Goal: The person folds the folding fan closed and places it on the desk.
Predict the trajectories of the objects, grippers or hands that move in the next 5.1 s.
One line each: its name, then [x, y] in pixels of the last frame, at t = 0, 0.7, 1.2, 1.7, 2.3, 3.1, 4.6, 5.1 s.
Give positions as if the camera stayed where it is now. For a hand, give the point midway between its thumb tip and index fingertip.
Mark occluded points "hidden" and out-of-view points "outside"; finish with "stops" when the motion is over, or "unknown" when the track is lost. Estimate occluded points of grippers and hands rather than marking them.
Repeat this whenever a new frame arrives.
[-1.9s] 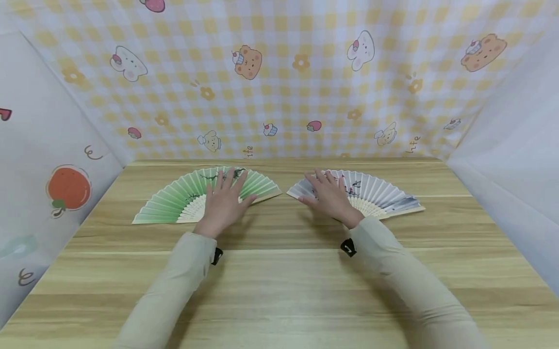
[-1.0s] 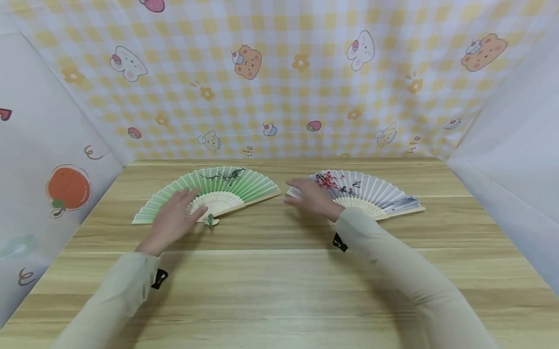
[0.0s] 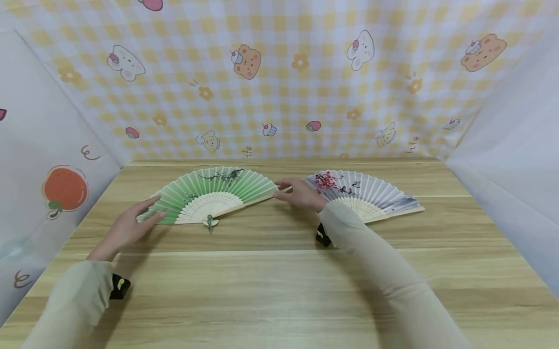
left hand: [155, 204] [147, 204] [135, 209] [132, 210] [133, 212] [133, 215] stops

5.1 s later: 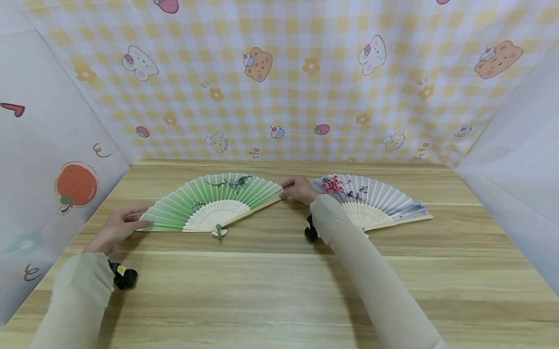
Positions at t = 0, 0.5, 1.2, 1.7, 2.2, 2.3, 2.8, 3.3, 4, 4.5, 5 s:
green folding fan: [218, 200] [217, 201] [217, 201] [220, 203] [221, 201] [222, 201] [226, 197] [234, 193] [244, 191] [253, 191] [262, 188]
left hand: [145, 215] [143, 215] [141, 215] [144, 216] [144, 212] [145, 211] [147, 211] [151, 209] [161, 208] [170, 209] [173, 209]
right hand: [277, 192] [277, 191] [278, 190] [281, 193] [285, 193] [285, 192] [290, 189] [301, 187] [318, 188] [329, 186] [340, 185]

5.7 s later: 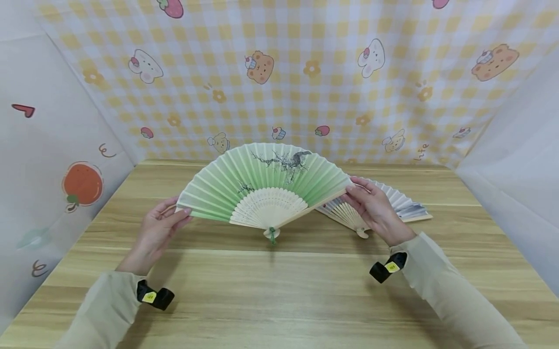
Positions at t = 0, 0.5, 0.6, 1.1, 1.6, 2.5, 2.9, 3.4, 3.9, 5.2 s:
green folding fan: [269, 187] [272, 187] [273, 187] [274, 191] [275, 195] [280, 202] [278, 204] [280, 208] [279, 212] [279, 219]
left hand: [182, 204] [187, 202] [187, 201] [190, 199] [195, 198] [206, 198] [207, 198] [213, 196] [219, 195] [235, 189]
right hand: [347, 183] [351, 183] [351, 183] [350, 182] [349, 182] [344, 180] [339, 178] [334, 177] [329, 178] [317, 180]

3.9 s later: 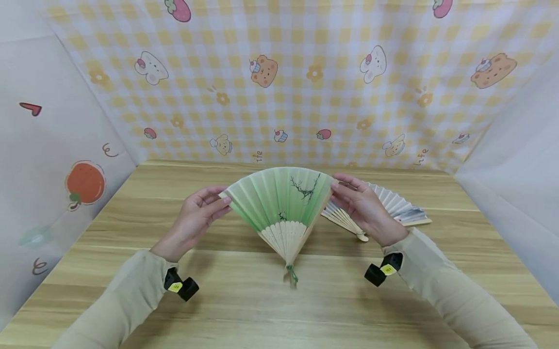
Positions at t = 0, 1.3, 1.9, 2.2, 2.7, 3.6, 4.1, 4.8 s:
green folding fan: [283, 213] [284, 220] [283, 224] [282, 226] [282, 227] [281, 225] [283, 229] [286, 229]
left hand: [224, 195] [240, 190] [248, 187] [252, 186] [258, 185] [262, 184] [264, 187] [267, 189]
right hand: [332, 180] [320, 182] [312, 184] [308, 184] [304, 185] [302, 186] stops

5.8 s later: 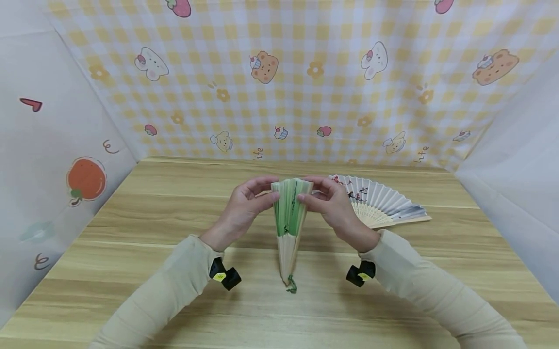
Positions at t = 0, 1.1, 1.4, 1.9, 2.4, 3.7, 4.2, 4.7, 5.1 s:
green folding fan: [289, 227] [289, 229] [289, 230] [289, 230] [287, 230] [265, 236] [250, 228] [245, 224] [245, 224]
left hand: [274, 188] [280, 190] [281, 190] [280, 190] [280, 189] [260, 186] [245, 182] [240, 181] [241, 186]
right hand: [297, 190] [293, 194] [292, 192] [292, 193] [290, 193] [266, 189] [253, 184] [247, 185] [247, 189]

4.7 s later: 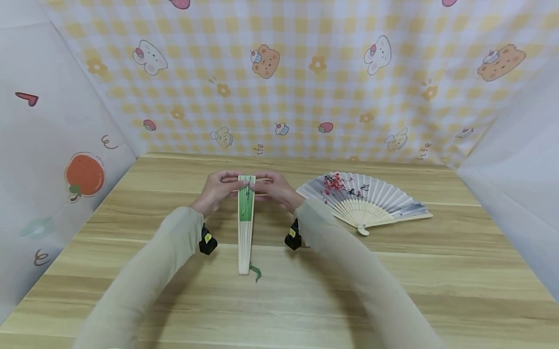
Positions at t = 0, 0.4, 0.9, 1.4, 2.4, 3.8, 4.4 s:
left hand: [240, 178] [241, 183] [242, 191] [240, 192] [241, 190] [299, 191] [306, 186]
right hand: [247, 182] [247, 186] [250, 192] [248, 193] [253, 191] [342, 193] [380, 192]

